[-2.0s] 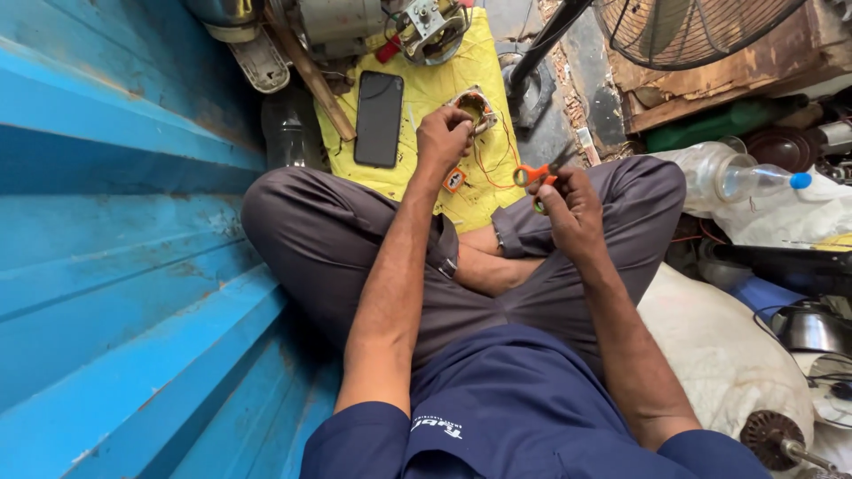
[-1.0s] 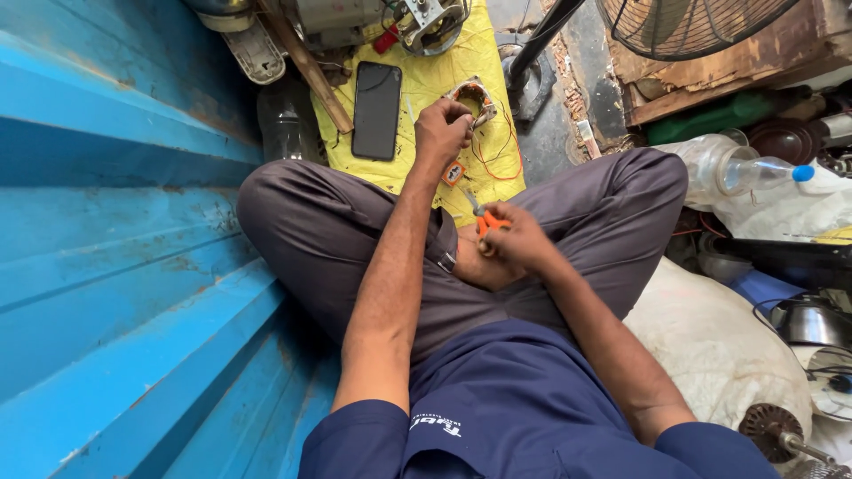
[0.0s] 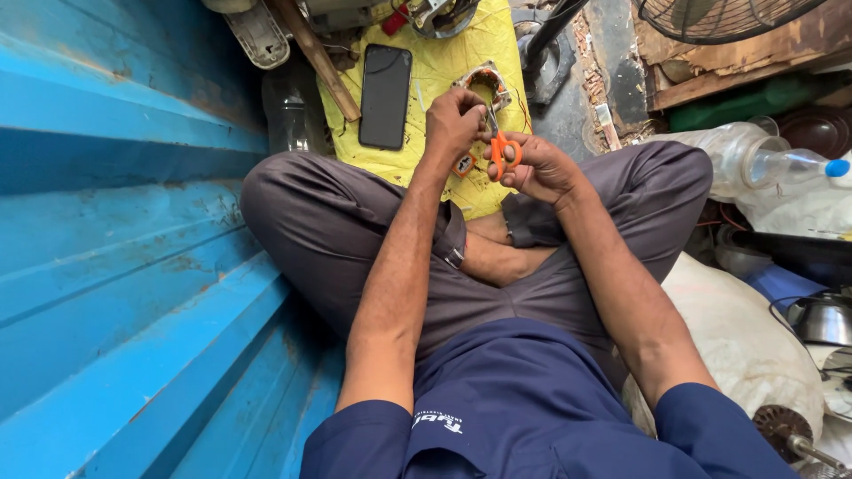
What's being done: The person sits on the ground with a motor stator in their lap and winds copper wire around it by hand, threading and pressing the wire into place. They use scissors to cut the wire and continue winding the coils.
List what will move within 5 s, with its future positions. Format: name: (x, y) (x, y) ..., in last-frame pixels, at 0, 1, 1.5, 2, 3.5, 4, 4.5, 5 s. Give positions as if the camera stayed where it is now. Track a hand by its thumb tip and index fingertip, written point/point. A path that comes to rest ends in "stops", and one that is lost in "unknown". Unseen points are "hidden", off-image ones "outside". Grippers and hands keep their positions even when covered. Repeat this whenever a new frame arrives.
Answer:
orange-handled scissors: (499, 144) (463, 205) stops
left hand: (481, 107)/(482, 107) (419, 97)/(419, 98) (495, 140)/(472, 127) (478, 139)/(479, 131) (492, 123)/(482, 113) (491, 114)/(482, 115) stops
right hand: (510, 149)/(485, 136) (468, 208)/(474, 206) (508, 130)/(499, 112) (488, 126)/(495, 125) (501, 116)/(495, 116) (503, 113)/(501, 116) (497, 118)/(493, 113) (497, 109)/(491, 113)

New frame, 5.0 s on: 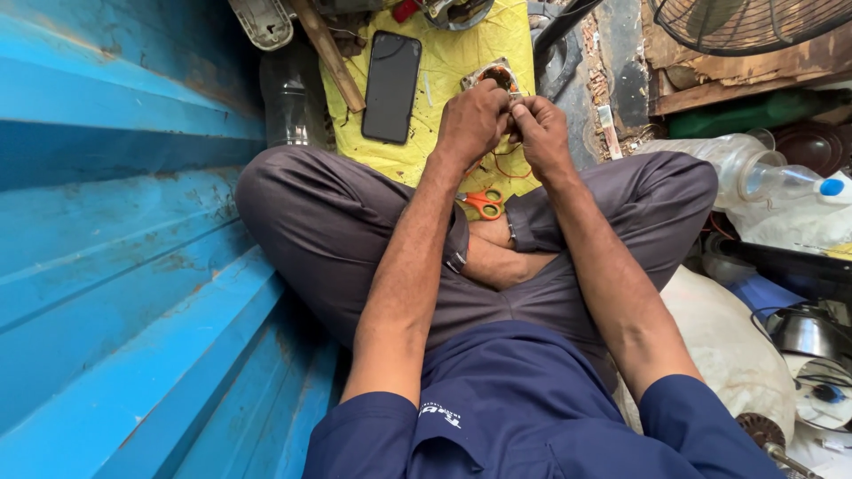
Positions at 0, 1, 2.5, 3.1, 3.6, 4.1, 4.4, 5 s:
orange-handled scissors: (479, 201) (479, 201) (479, 201) (487, 206) (560, 162) (557, 144) (557, 143) (506, 212)
left hand: (508, 112)/(500, 109) (466, 116)/(466, 113) (563, 145)/(559, 140) (558, 119)/(555, 113) (552, 106)/(549, 102) (543, 100)/(545, 97) (542, 101)/(544, 98) (488, 64)/(495, 39)
right hand: (515, 106)/(508, 109) (527, 151)/(512, 137) (570, 154)/(580, 142) (494, 210)/(477, 189) (574, 182)/(546, 144) (560, 170)/(548, 127) (563, 165)/(548, 125) (510, 221)/(505, 191)

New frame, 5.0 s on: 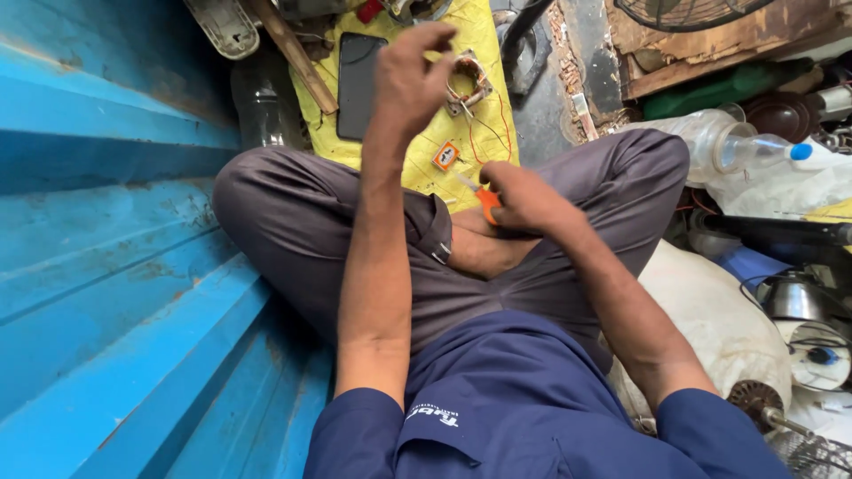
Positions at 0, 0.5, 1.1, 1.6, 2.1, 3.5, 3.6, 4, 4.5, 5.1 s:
orange-handled scissors: (485, 198) (435, 190) (458, 191) stops
white insulating sleeve: hidden hidden hidden (518, 147) (552, 141) (532, 107) (533, 107) (535, 105) (539, 107) (524, 114)
left hand: (449, 51)/(453, 25) (395, 21)/(390, 10) (408, 81)/(404, 80) (510, 149)/(504, 147) (442, 138)/(441, 140) (509, 107)/(508, 107) (508, 108)/(508, 108) (509, 109)/(508, 108) (503, 113)/(502, 110) (497, 120)/(498, 114)
right hand: (489, 207)/(481, 178) (447, 198)/(454, 200) (496, 160)/(500, 157) (517, 142)/(512, 137) (555, 127)/(559, 111) (535, 110)/(542, 92) (537, 108)/(543, 93) (536, 108)/(543, 92) (538, 106)/(549, 94) (519, 115)/(530, 101)

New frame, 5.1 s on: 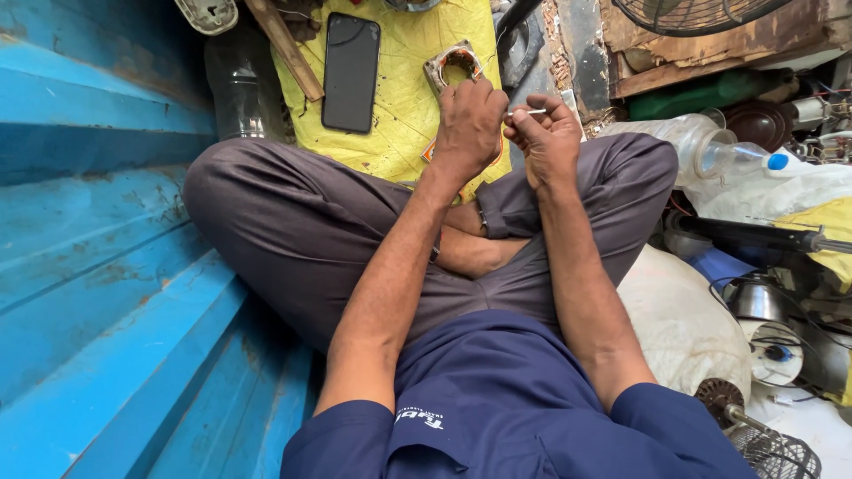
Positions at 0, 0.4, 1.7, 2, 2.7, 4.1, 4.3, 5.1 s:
white insulating sleeve: (528, 112) (529, 117) (518, 115) (542, 142) (490, 113) (495, 98) (502, 98) (503, 99)
left hand: (499, 115)/(501, 110) (497, 108)/(497, 103) (489, 104)/(488, 111) (426, 77)/(433, 78) (448, 92)/(453, 91) (472, 88)/(473, 90) stops
right hand: (522, 111)/(533, 97) (523, 112)/(534, 99) (546, 108)/(529, 109) (532, 132)/(528, 128) (490, 118)/(490, 112) (497, 108)/(498, 98) (500, 105)/(501, 91) (503, 105)/(505, 95)

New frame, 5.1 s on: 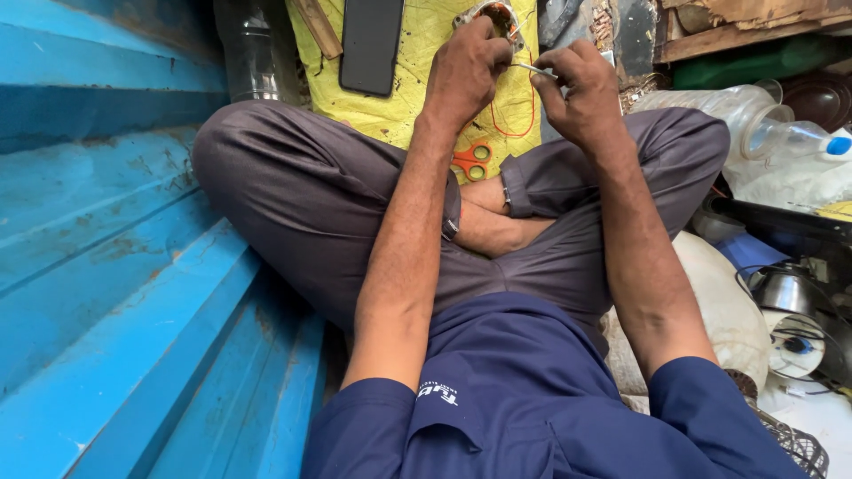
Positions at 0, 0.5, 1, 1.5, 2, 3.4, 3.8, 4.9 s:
motor stator with copper coils: (490, 27) (488, 28) (488, 31) (488, 29) (493, 27) (511, 1) stops
white insulating sleeve: (538, 71) (521, 69) (516, 68) (510, 66) (516, 71) (519, 65) (519, 65) hidden
white insulating sleeve: hidden hidden hidden hidden hidden (514, 129) (525, 112) (592, 61)
left hand: (504, 58)/(505, 58) (504, 59)/(504, 57) (501, 56)/(502, 57) (497, 54)/(495, 56) (498, 57)/(496, 54) (416, 127)/(421, 115) (467, 139)/(461, 141) outside
right hand: (536, 76)/(540, 65) (529, 76)/(528, 65) (516, 77)/(517, 66) (514, 69)/(513, 62) (514, 78)/(516, 68) (481, 163)/(477, 148) (496, 145)/(489, 133) (596, 64)/(595, 45)

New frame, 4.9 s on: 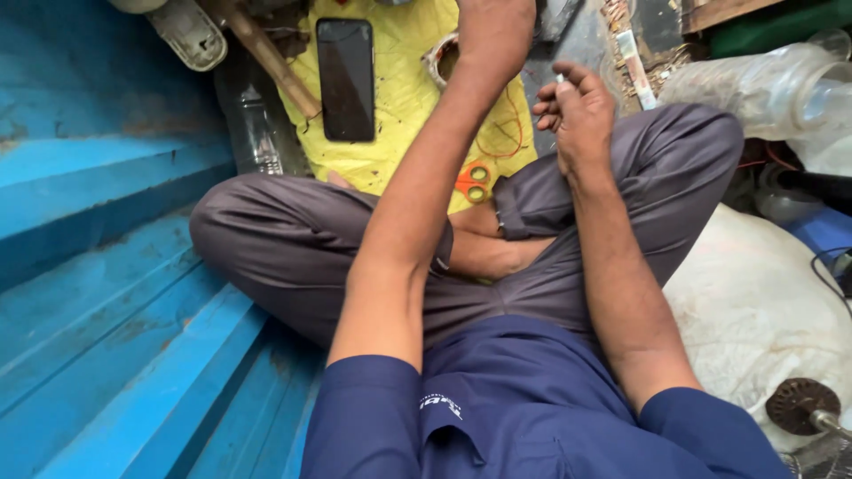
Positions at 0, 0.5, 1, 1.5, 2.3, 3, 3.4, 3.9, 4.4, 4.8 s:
white insulating sleeve: (560, 80) (550, 78) (546, 82) hidden hidden hidden hidden (556, 91) (557, 92) (559, 102)
left hand: (517, 11)/(519, 7) (521, 89)/(513, 81) (536, 80)/(543, 66) (525, 76)/(517, 76) (521, 78)/(505, 84) (513, 82)/(510, 88) (506, 69)/(506, 75) (516, 74)/(511, 76) (514, 76)/(515, 78) (340, 41)/(330, 40)
right hand: (563, 83)/(561, 64) (554, 82)/(552, 68) (555, 86)/(555, 75) (553, 87)/(554, 75) (551, 85)/(555, 74) (543, 89)/(544, 80) (544, 90)/(545, 82) (541, 87)/(544, 80) (540, 86)/(539, 86) (538, 87)/(540, 75)

